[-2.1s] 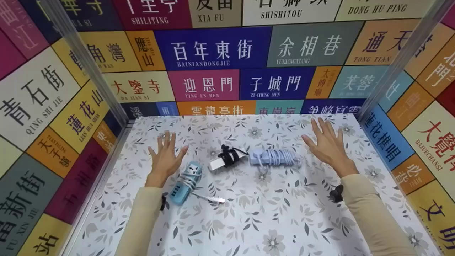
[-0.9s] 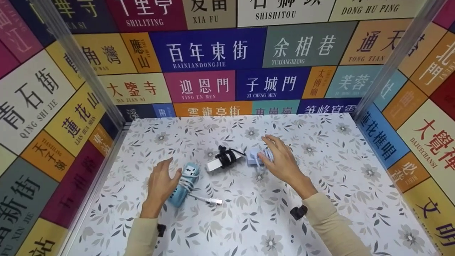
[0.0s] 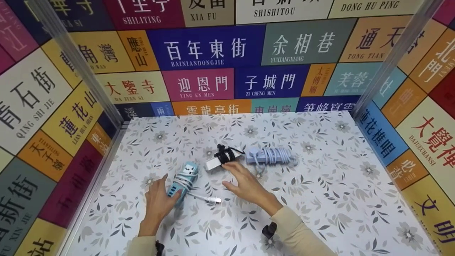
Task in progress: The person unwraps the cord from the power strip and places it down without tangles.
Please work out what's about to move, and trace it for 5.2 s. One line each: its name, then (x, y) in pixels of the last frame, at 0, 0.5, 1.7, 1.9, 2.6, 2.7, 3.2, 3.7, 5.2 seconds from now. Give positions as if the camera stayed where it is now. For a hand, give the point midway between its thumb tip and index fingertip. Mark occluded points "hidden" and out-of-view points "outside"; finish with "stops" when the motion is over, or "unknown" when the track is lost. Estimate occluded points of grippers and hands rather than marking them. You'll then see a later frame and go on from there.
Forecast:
turquoise power strip with white cord: (183, 183) (183, 183) (184, 182) (184, 182) (187, 172) (189, 171) (195, 169) (204, 171) (208, 174)
left hand: (179, 179) (181, 186) (183, 187) (182, 187) (184, 179) (186, 178) (193, 174) (200, 177) (204, 178)
right hand: (227, 170) (217, 186) (213, 196) (213, 194) (222, 186) (225, 185) (236, 179) (243, 168) (249, 143)

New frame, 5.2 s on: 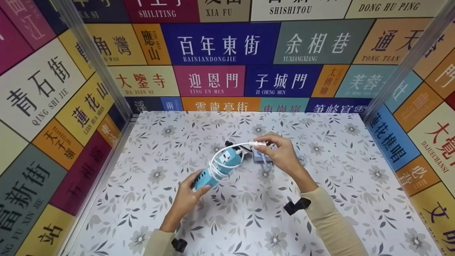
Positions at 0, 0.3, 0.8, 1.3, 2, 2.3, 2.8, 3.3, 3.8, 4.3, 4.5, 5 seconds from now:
turquoise power strip with white cord: (217, 169) (216, 168) (211, 164) (206, 161) (204, 160) (207, 162) (211, 165) (211, 165) (212, 166) stops
left hand: (212, 174) (212, 173) (206, 169) (201, 166) (200, 166) (201, 168) (205, 169) (206, 170) stops
right hand: (259, 141) (263, 148) (270, 161) (273, 178) (278, 193) (276, 197) (276, 195) (267, 178) (261, 175) (264, 158) (265, 149) (269, 145)

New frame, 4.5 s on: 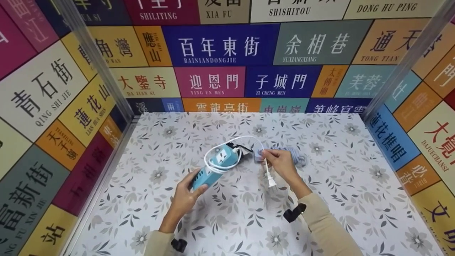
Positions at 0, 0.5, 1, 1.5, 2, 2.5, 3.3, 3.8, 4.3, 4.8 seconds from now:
turquoise power strip with white cord: (214, 168) (214, 168) (210, 163) (206, 162) (205, 161) (205, 161) (207, 162) (206, 163) (207, 165) (208, 166)
left hand: (209, 173) (209, 172) (205, 168) (202, 167) (200, 166) (200, 167) (202, 168) stops
right hand: (266, 149) (269, 145) (281, 158) (286, 175) (287, 194) (283, 200) (266, 176) (256, 173) (260, 158) (267, 146)

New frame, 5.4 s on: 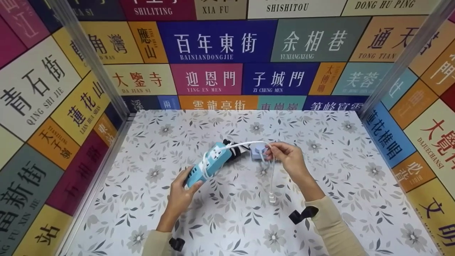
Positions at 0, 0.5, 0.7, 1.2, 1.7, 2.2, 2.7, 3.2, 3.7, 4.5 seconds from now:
turquoise power strip with white cord: (208, 166) (201, 163) (197, 162) (196, 161) (197, 161) (197, 161) (199, 161) (199, 162) (203, 165) (203, 164)
left hand: (202, 169) (196, 168) (194, 167) (192, 167) (193, 167) (193, 167) (195, 167) (194, 168) (199, 170) (199, 168)
right hand: (272, 144) (285, 156) (290, 162) (295, 181) (286, 197) (281, 192) (255, 177) (240, 177) (255, 155) (263, 162)

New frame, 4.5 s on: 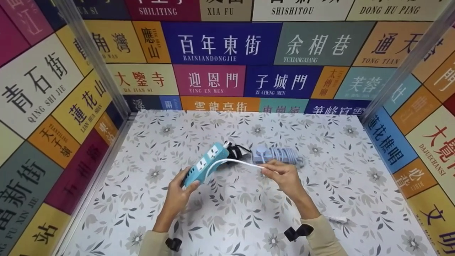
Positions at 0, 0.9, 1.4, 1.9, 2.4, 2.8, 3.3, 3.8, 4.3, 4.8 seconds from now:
turquoise power strip with white cord: (205, 166) (196, 165) (180, 172) (155, 175) (150, 175) (149, 174) (150, 175) (149, 175) (148, 176) (143, 176)
left hand: (201, 170) (191, 169) (174, 175) (150, 179) (145, 180) (146, 181) (147, 185) (146, 185) (145, 184) (139, 183)
right hand: (265, 166) (274, 198) (289, 190) (301, 190) (301, 187) (293, 191) (290, 194) (289, 195) (288, 190) (288, 191)

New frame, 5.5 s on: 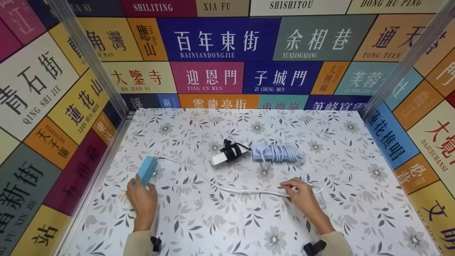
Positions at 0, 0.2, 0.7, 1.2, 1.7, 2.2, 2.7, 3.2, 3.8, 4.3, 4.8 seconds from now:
left hand: (148, 176) (155, 174) (170, 172) (186, 168) (197, 165) (206, 162) (209, 155) (217, 152) (218, 152) (221, 153) (220, 148)
right hand: (286, 182) (284, 179) (280, 173) (270, 167) (258, 158) (250, 142) (241, 135) (232, 136) (230, 142) (231, 144) (232, 139)

